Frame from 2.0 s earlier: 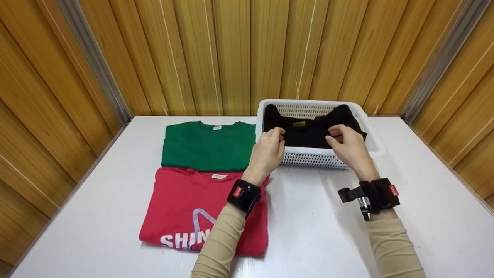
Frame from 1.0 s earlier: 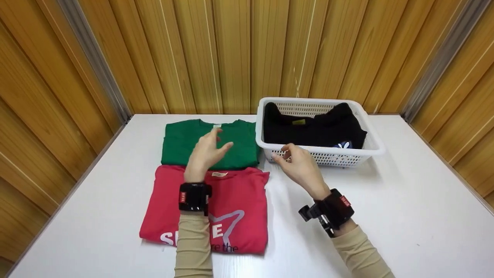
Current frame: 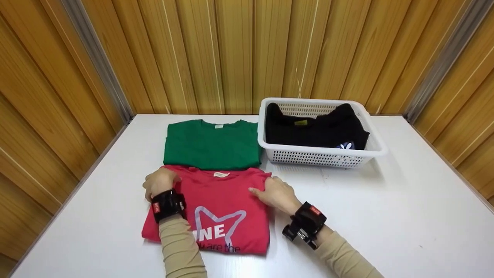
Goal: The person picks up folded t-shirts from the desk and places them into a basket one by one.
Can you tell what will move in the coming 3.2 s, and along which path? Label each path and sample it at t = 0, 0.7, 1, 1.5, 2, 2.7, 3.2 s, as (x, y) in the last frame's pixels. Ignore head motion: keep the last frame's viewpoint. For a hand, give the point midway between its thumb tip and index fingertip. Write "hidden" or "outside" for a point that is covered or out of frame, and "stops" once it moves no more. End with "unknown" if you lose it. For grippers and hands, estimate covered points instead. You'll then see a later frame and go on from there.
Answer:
red t-shirt with star print: (211, 209) (212, 213) (212, 213) (213, 213) (215, 210) (231, 180) hidden
left hand: (175, 183) (180, 191) (182, 191) (180, 185) (182, 182) (194, 160) unknown
right hand: (262, 195) (259, 204) (258, 201) (255, 202) (254, 196) (277, 169) unknown

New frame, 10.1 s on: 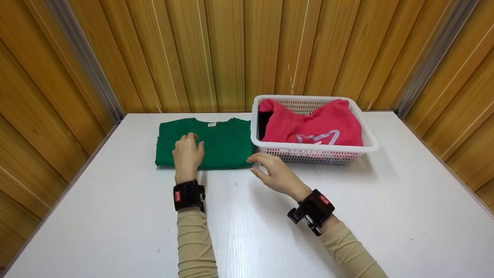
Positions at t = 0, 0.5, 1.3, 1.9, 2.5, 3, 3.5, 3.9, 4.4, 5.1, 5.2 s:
green t-shirt: (206, 144) (206, 144) (206, 145) (207, 148) (207, 154) (207, 155) (210, 169) (210, 170) (210, 174) (211, 185) (211, 185)
left hand: (204, 142) (199, 155) (203, 167) (201, 172) (203, 166) (210, 170) (204, 176) (206, 168) (203, 174) (191, 169) (185, 167)
right hand: (254, 168) (253, 175) (252, 173) (250, 181) (248, 175) (247, 188) (252, 201) (246, 188) (248, 194) (249, 187) (253, 182)

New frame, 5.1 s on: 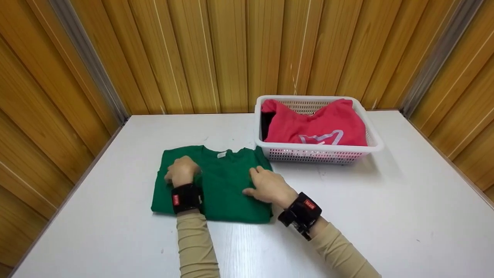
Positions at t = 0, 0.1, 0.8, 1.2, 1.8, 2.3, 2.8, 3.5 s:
left hand: (194, 170) (189, 168) (175, 176) (186, 178) (188, 172) (187, 169) (181, 157) unknown
right hand: (252, 187) (256, 183) (267, 186) (264, 186) (259, 184) (250, 178) (245, 170) unknown

